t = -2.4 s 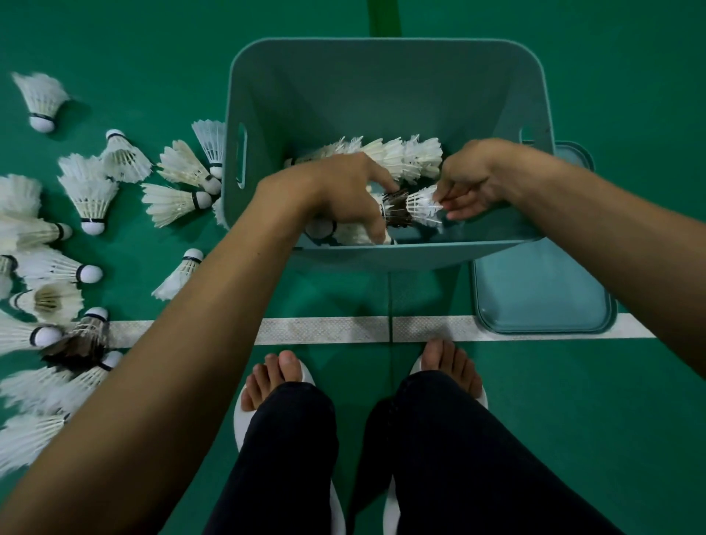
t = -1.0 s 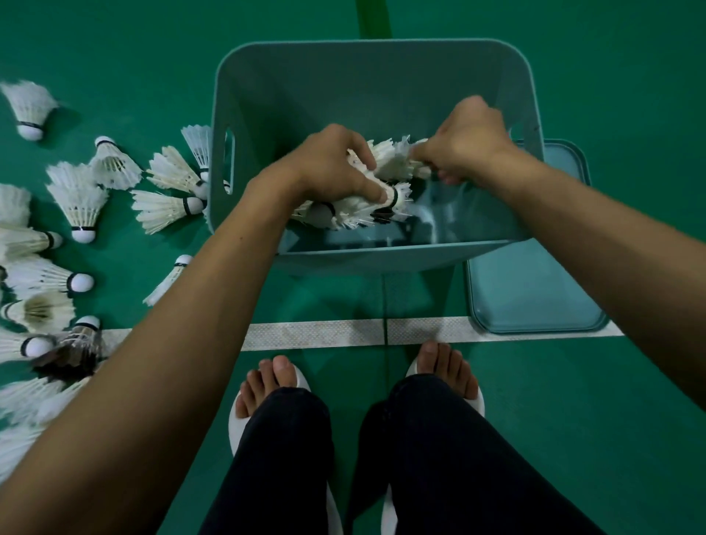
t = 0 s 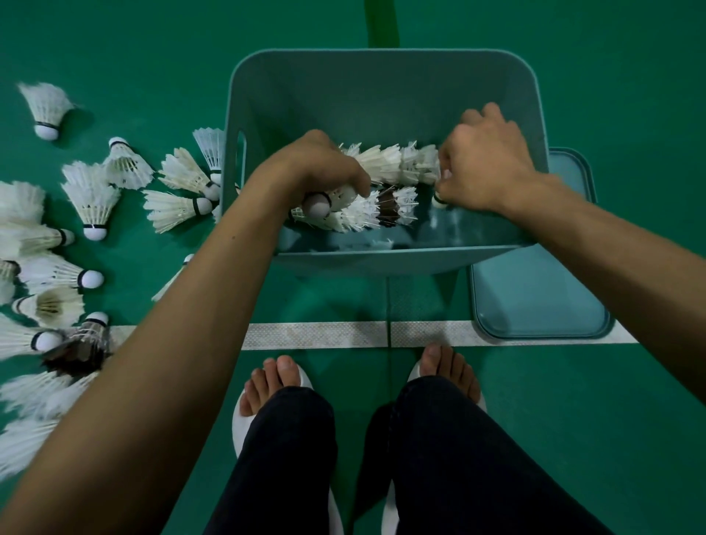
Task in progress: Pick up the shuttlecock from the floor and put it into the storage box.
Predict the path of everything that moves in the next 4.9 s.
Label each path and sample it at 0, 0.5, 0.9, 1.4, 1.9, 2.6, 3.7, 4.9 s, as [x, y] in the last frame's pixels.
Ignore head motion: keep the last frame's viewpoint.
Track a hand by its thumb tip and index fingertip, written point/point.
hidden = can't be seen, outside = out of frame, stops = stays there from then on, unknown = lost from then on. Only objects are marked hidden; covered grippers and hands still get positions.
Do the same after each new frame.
white feather shuttlecock: [441, 196] [443, 201] [428, 208] stops
white feather shuttlecock: [328, 202] [316, 225] [315, 232] [317, 228] [316, 227] [358, 167] [308, 242] [310, 244]
left hand: [366, 188]/[344, 185] [345, 224]/[327, 216] [347, 230]/[327, 220] [351, 227]/[334, 214] [351, 226]/[334, 213] [382, 86]/[383, 138] [304, 170]/[320, 181] [174, 163]/[133, 165]
right hand: [447, 181]/[453, 172] [450, 178]/[461, 176] [433, 191]/[427, 202] [428, 194]/[432, 181] [428, 196]/[425, 188] [375, 152]/[380, 154] [331, 232]/[334, 239] [171, 281]/[195, 273]

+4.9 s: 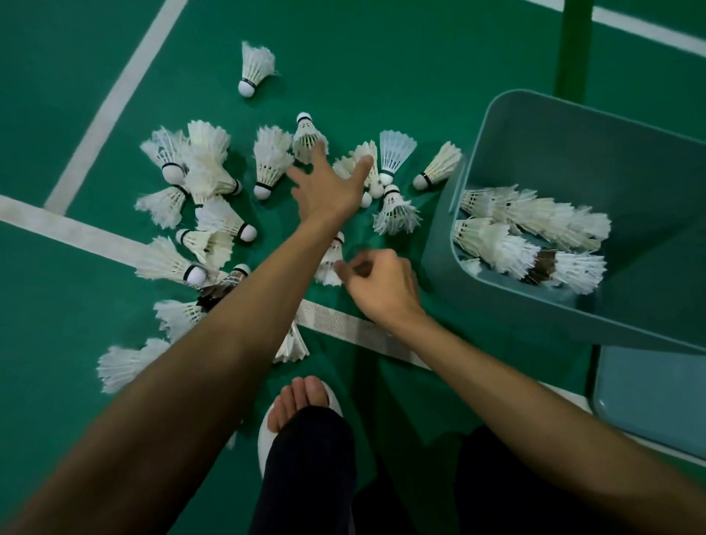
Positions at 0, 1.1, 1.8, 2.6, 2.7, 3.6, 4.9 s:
white feather shuttlecock: [330, 261] [450, 190] [523, 279] [529, 271] [541, 283] [509, 286] hidden
cream feather shuttlecock: [366, 163] [497, 52] [610, 158] [589, 181] [584, 181] [589, 195] [569, 284]
cream feather shuttlecock: [349, 176] [449, 68] [575, 146] [566, 166] [561, 167] [566, 178] [537, 243]
left hand: [370, 157]/[322, 144] [482, 48]/[439, 95] [617, 147]/[555, 162] [586, 171]/[544, 183] [582, 172]/[538, 185] [578, 185]/[544, 193] [543, 271]/[550, 227]
right hand: [334, 263]/[347, 261] [467, 179]/[506, 147] [541, 272]/[559, 265] [544, 264]/[555, 262] [548, 269]/[558, 270] [517, 283]/[527, 282] [559, 269]/[564, 266]

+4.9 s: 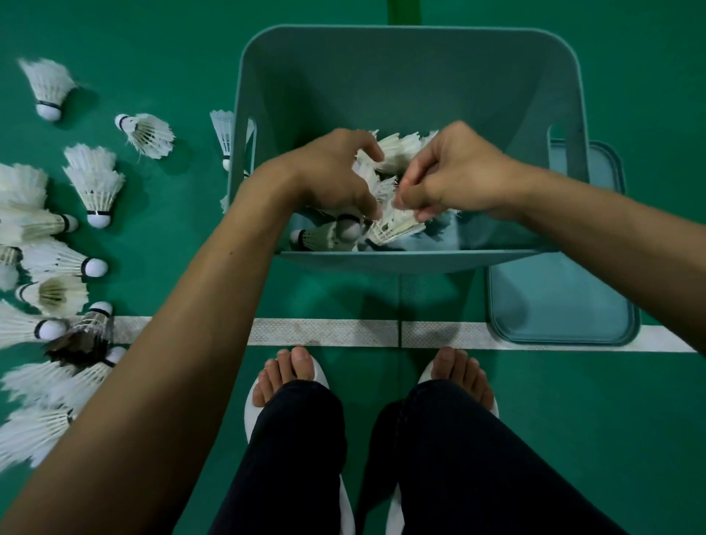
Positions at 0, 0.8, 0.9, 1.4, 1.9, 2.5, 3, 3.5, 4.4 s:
cream feather shuttlecock: [395, 223] [364, 236] stops
cream feather shuttlecock: [367, 188] [368, 184] [378, 188] [423, 206] [374, 229] [382, 235] stops
white feather shuttlecock: [181, 364] [181, 364] [181, 364] [181, 364] [181, 364] [181, 364] [181, 364] [185, 342] [370, 144]
white feather shuttlecock: [88, 379] [88, 379] [88, 379] [88, 379] [88, 379] [88, 379] [88, 379] [98, 356] [171, 126]
white feather shuttlecock: [34, 382] [34, 382] [34, 382] [34, 382] [34, 382] [34, 382] hidden hidden [251, 223]
left hand: [381, 215]/[384, 166] [366, 210]/[383, 141] [384, 213]/[400, 144] [383, 197]/[385, 166] [319, 249]/[329, 256] [284, 123]/[301, 114] [42, 385]/[43, 380] [153, 377]/[115, 336] [230, 154]/[178, 101]
right hand: [400, 207]/[405, 202] [405, 176]/[408, 178] [409, 150]/[408, 155] [426, 192]/[434, 186] [393, 220]/[392, 220] [369, 112]/[372, 137] [160, 355]/[182, 355] [176, 350]/[175, 341] [379, 113]/[400, 114]

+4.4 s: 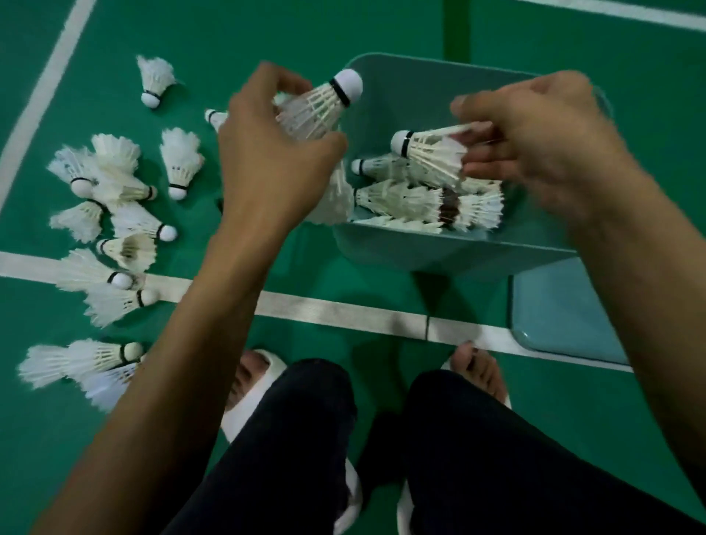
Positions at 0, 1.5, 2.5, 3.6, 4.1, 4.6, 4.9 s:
white feather shuttlecock: [431, 150] hidden hidden hidden [446, 236] stops
white feather shuttlecock: [318, 107] [477, 163] [476, 166] [453, 238] [464, 239] stops
white feather shuttlecock: [331, 199] [448, 207] [450, 218] [426, 185] [483, 154] [519, 215] [487, 244]
left hand: [340, 137]/[311, 94] [478, 190]/[472, 161] [480, 206]/[478, 161] [437, 152]/[445, 147] [457, 177]/[456, 160] [438, 202]/[438, 187] [385, 243]/[376, 243]
right hand: [452, 122]/[466, 126] [492, 148]/[474, 180] [487, 166]/[486, 164] [466, 242]/[470, 234] [497, 142]/[509, 181] [529, 191]/[540, 191] [501, 229]/[507, 231]

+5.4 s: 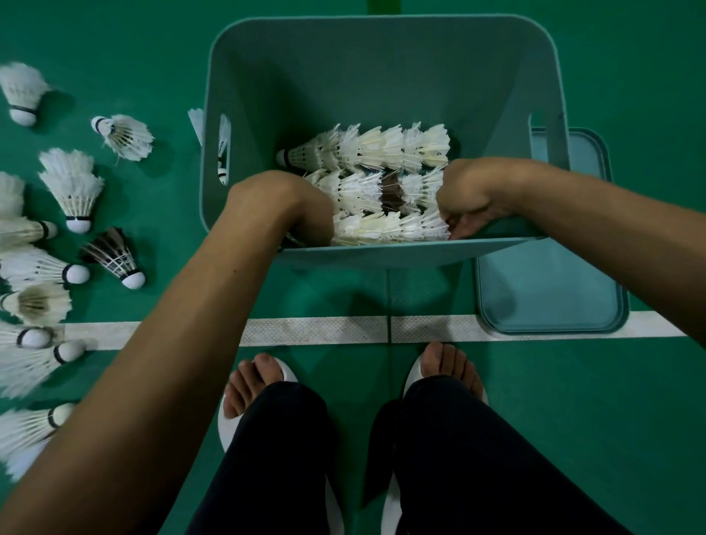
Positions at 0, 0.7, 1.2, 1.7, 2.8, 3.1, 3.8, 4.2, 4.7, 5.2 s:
black feather shuttlecock: [114, 257] [114, 257] [114, 257] [114, 257] [18, 155] [398, 68] [290, 126] stops
white feather shuttlecock: [42, 268] [42, 268] [42, 268] [47, 270] [18, 141] [315, 51] [372, 213] [366, 192] [385, 211] [350, 115]
cream feather shuttlecock: [22, 232] [22, 232] [22, 232] [27, 226] [39, 183] [254, 63] hidden hidden hidden [317, 187]
left hand: [313, 250]/[310, 254] [309, 199]/[329, 200] [122, 275]/[117, 261] [51, 298]/outside [18, 158]/[34, 198] [285, 42]/[275, 74] [363, 192]/[343, 167] [357, 168]/[326, 152] [359, 161]/[343, 173] [336, 181]/[313, 170]
right hand: [449, 213]/[448, 222] [441, 159]/[458, 174] [157, 287]/[166, 313] [118, 263]/[92, 219] [31, 176]/[73, 193] [384, 49]/[412, 81] [307, 121]/[307, 124] [332, 113]/[339, 113] [385, 201]/[384, 195] [359, 112]/[371, 110]

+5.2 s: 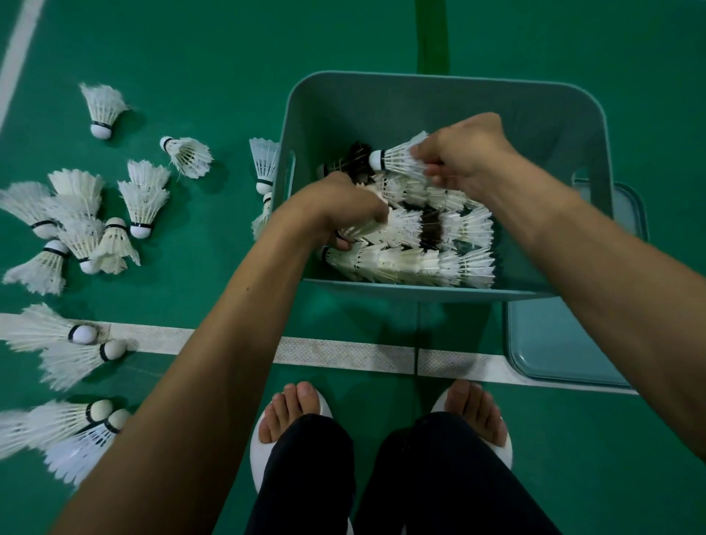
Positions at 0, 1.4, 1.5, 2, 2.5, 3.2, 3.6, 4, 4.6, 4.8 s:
white feather shuttlecock: [402, 158] [370, 162] [370, 162] [382, 172] [382, 165] [381, 168] [381, 168] [381, 168] [381, 168] hidden
cream feather shuttlecock: [364, 221] [394, 163] [393, 163] [401, 169] [405, 168] [404, 165] [404, 165] [404, 165] [404, 165] hidden
ragged white feather shuttlecock: [143, 199] [143, 199] [143, 199] [143, 199] [143, 199] [143, 199] [143, 199] [152, 179] [143, 175] [239, 111]
frayed white feather shuttlecock: [263, 218] [263, 218] [263, 218] [263, 218] [263, 218] [263, 218] [263, 218] [266, 208] [148, 170] [321, 74]
left hand: [384, 218]/[362, 204] [360, 210]/[342, 162] [356, 196]/[348, 165] [361, 207]/[361, 141] [361, 193]/[362, 138] [182, 266]/[185, 253] [132, 261]/[100, 243] [178, 196]/[125, 174] [102, 168]/[118, 187] [195, 67]/[209, 126]
right hand: [411, 156]/[422, 155] [395, 163]/[405, 163] [398, 168]/[406, 167] [402, 166]/[410, 164] [408, 150]/[417, 156] [156, 189]/[205, 233] [206, 273]/[210, 208] [224, 243]/[250, 220] [144, 178]/[140, 173] [344, 90]/[367, 46]

